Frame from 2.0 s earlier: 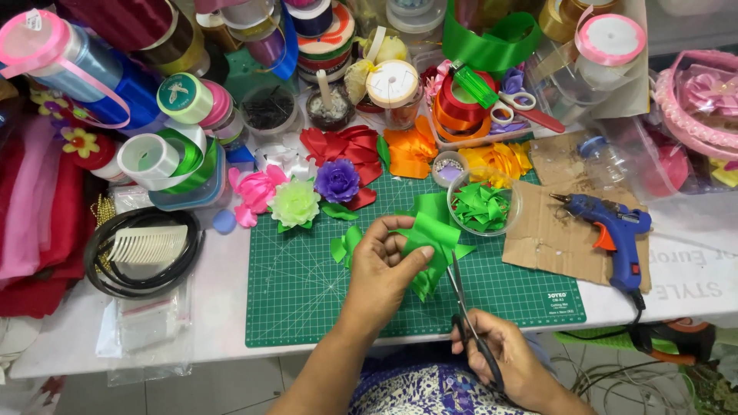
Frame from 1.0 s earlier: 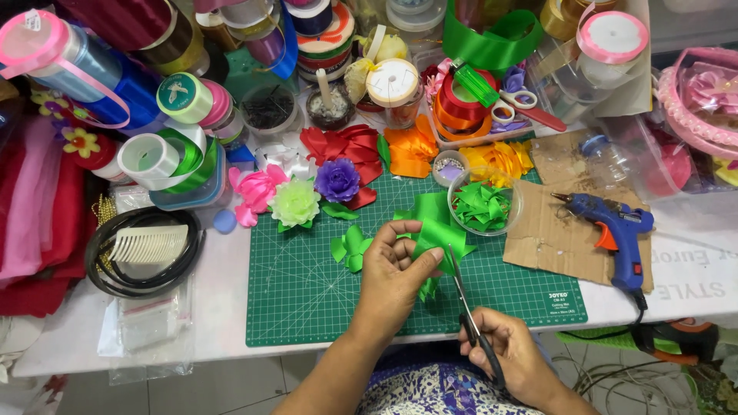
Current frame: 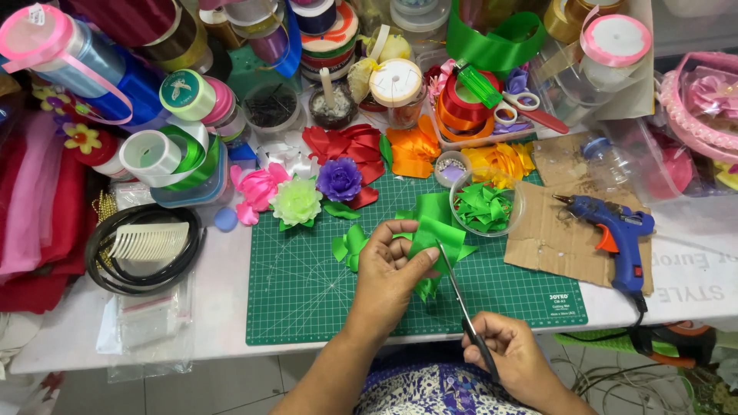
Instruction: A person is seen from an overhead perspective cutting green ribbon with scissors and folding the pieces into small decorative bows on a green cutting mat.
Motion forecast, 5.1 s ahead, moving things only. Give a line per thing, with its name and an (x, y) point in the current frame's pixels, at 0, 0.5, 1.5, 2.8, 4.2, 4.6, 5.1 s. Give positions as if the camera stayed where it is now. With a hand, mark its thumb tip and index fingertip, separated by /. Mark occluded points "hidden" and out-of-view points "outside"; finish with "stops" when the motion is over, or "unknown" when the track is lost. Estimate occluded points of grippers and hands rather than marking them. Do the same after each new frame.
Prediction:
black-handled scissors: (467, 316) (466, 318) (468, 319) (464, 313) (475, 301) (469, 308) (470, 308)
green satin ribbon piece: (437, 242) (434, 243) (442, 257) (426, 258) hidden hidden hidden
green satin ribbon piece: (434, 206) (434, 206) (434, 206) (434, 206) (421, 214) (438, 242) (440, 246)
left hand: (435, 251)/(421, 229) (429, 250)/(417, 231) (438, 261)/(425, 240) (424, 252)/(415, 242) (414, 236)/(407, 236) (432, 262)/(417, 267) (437, 265)/(420, 270)
right hand: (461, 349)/(468, 348) (461, 349)/(467, 353) (464, 349)/(468, 352) (460, 336)/(468, 345) (478, 343)/(460, 337) (475, 349)/(456, 340) (473, 347)/(460, 340)

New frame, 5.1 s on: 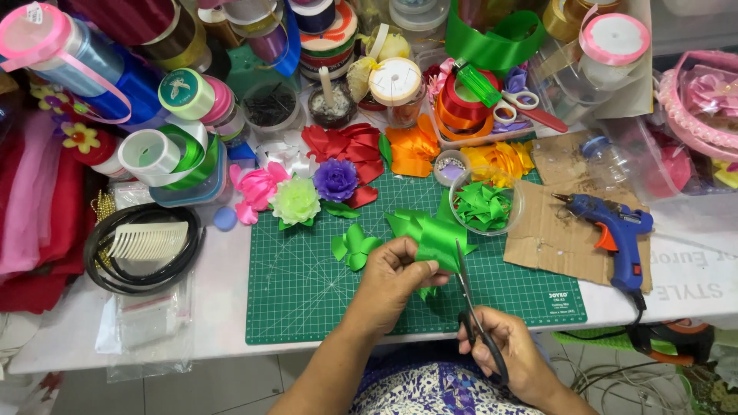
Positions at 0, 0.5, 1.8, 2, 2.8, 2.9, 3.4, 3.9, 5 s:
green satin ribbon piece: (441, 244) (440, 244) (429, 249) (429, 249) (441, 263) (442, 263) (443, 269) (430, 267) hidden
left hand: (437, 264)/(420, 268) (436, 262)/(417, 268) (422, 250)/(409, 258) (421, 250)/(408, 258) (435, 266)/(421, 272) (434, 267)/(419, 272) (436, 270)/(423, 274) (431, 269)/(418, 274) (415, 234)/(413, 215)
right hand: (473, 345)/(460, 339) (471, 346)/(465, 342) (459, 350)/(467, 352) (460, 351)/(467, 353) (463, 350)/(466, 351) (462, 350)/(468, 352) (465, 349)/(467, 353) (457, 345)/(468, 351) (472, 322)/(468, 332)

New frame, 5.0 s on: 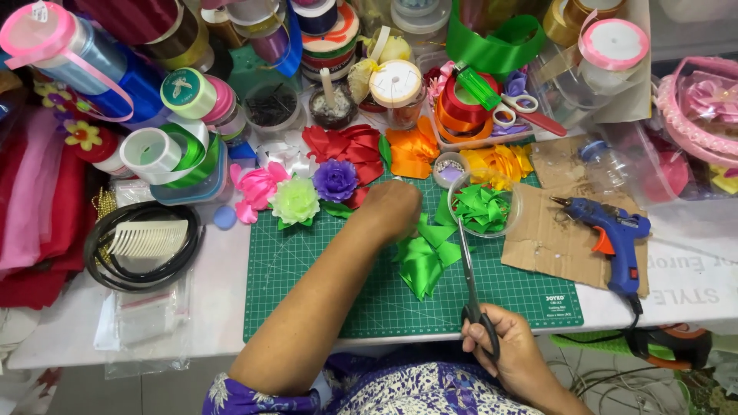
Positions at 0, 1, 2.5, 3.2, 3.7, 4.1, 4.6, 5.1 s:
black-handled scissors: (473, 297) (471, 300) (465, 311) (465, 314) stops
left hand: (413, 236)/(412, 217) (404, 215)/(409, 202) (439, 251)/(431, 221) (437, 251)/(428, 221) (435, 250)/(425, 219) (432, 250)/(422, 219) (432, 250)/(420, 219) (441, 263)/(430, 231)
right hand: (469, 324)/(465, 334) (467, 326)/(463, 335) (471, 353)/(457, 341) (466, 352)/(463, 348) (461, 351)/(467, 351) (459, 350)/(468, 353) (464, 353)/(466, 353) (467, 351)/(466, 350)

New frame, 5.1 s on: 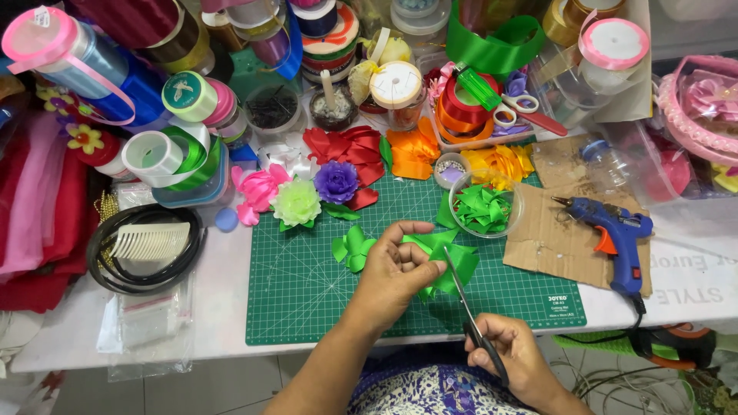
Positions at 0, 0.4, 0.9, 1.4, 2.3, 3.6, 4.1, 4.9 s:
black-handled scissors: (470, 318) (469, 318) (469, 316) (463, 320) (482, 298) (466, 317) stops
green satin ribbon piece: (447, 262) (446, 261) (446, 263) (424, 257) hidden hidden hidden hidden
green satin ribbon piece: (445, 213) (445, 213) (445, 213) (445, 213) (439, 205) (439, 255) stops
left hand: (443, 264)/(432, 232) (444, 263)/(432, 231) (446, 267)/(434, 235) (432, 263)/(422, 238) (421, 204)/(425, 183) (435, 249)/(413, 259) (436, 250)/(412, 261) (430, 245)/(410, 256)
right hand: (470, 352)/(469, 351) (465, 349)/(469, 351) (466, 349)/(469, 351) (458, 342)/(467, 349) (483, 324)/(474, 335) (473, 360)/(461, 352) (470, 358)/(464, 351) (467, 357)/(468, 355)

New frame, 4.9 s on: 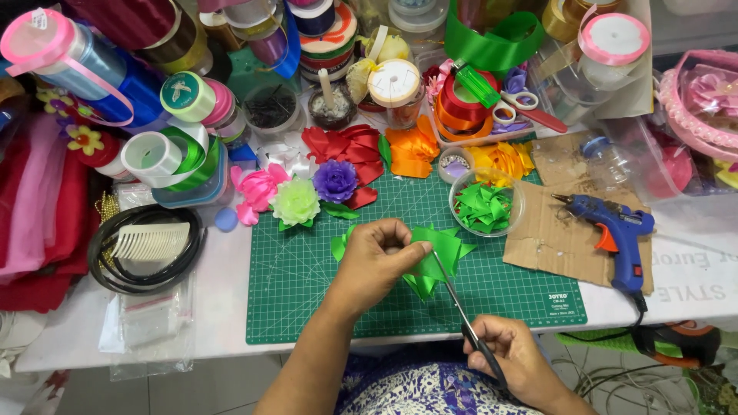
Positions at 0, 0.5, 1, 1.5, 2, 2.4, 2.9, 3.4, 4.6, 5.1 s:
black-handled scissors: (465, 319) (469, 318) (467, 319) (467, 319) (469, 319) (467, 319) (466, 318) (466, 318) (481, 236) (404, 238)
clear round tub of green ribbon scraps: (484, 205) (484, 205) (484, 205) (484, 205) (484, 205) (484, 205) (484, 205) (484, 205) (486, 201) (408, 199)
green satin ribbon piece: (434, 252) (437, 249) (435, 251) (441, 259) (446, 268) (444, 268) (445, 273) (444, 273) (434, 251) (281, 196)
left hand: (429, 244)/(409, 255) (430, 256)/(418, 256) (427, 255)/(418, 263) (434, 265)/(420, 276) (440, 272)/(426, 280) (438, 271)/(424, 278) (433, 259)/(426, 268) (433, 260)/(427, 269) (436, 253)/(430, 254) (271, 193)/(272, 198)
right hand: (466, 355)/(468, 354) (468, 351)/(470, 351) (464, 352)/(471, 354) (466, 353)/(465, 354) (466, 349)/(467, 351) (462, 347)/(469, 354) (465, 349)/(466, 352) (461, 345)/(468, 352) (505, 243)/(506, 231) (433, 233)/(418, 219)

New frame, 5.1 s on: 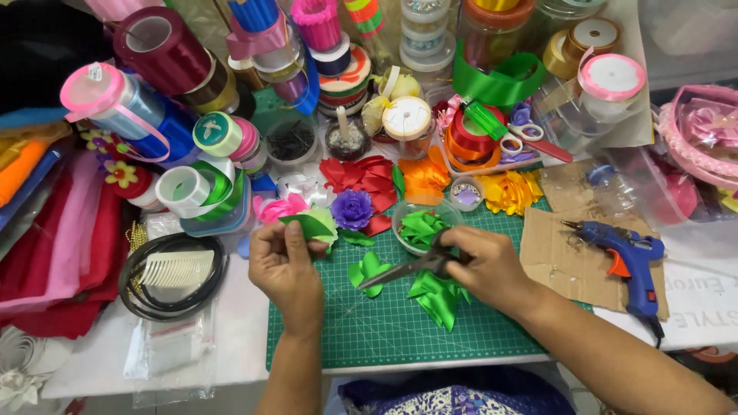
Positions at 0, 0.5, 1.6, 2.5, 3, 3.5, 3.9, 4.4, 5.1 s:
black-handled scissors: (420, 264) (461, 171) (476, 180) (435, 221) (426, 233) stops
clear round tub of green ribbon scraps: (424, 227) (411, 190) stops
green satin ribbon piece: (307, 226) (391, 167) (429, 218) (401, 163) (392, 180) stops
left hand: (296, 223)/(296, 227) (381, 178)/(367, 158) (431, 228)/(427, 196) (401, 167)/(384, 148) (392, 187)/(372, 167) (399, 191)/(383, 174) (400, 192)/(384, 175) (400, 192)/(384, 175) (393, 188)/(377, 171)
right hand: (448, 259)/(433, 245) (432, 201)/(442, 193) (444, 216)/(454, 211) (429, 257)/(420, 241) (419, 266)/(417, 251) (418, 264)/(419, 254) (418, 263)/(420, 255) stops

